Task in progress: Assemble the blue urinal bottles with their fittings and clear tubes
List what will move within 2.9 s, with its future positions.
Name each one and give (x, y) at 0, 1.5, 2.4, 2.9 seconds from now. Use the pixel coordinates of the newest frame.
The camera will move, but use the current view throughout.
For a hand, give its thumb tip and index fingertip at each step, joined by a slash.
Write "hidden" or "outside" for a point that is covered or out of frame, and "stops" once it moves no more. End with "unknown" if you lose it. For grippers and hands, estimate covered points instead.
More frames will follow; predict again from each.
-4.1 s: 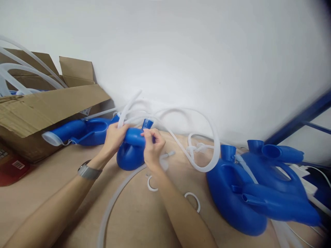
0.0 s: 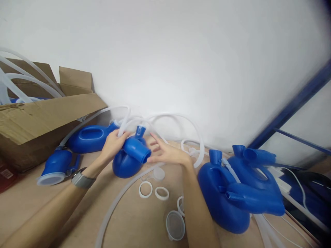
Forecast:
blue funnel cup with handle: (136, 149) (154, 142) (181, 179) (162, 180)
clear flexible tube: (125, 123) (133, 123) stops
left hand: (132, 132)/(129, 135) (140, 147)/(145, 133) (137, 147)/(132, 149) (134, 145)/(135, 135)
right hand: (147, 164)/(146, 136) (154, 149)/(152, 131) (180, 192)/(171, 165) (151, 162)/(150, 152)

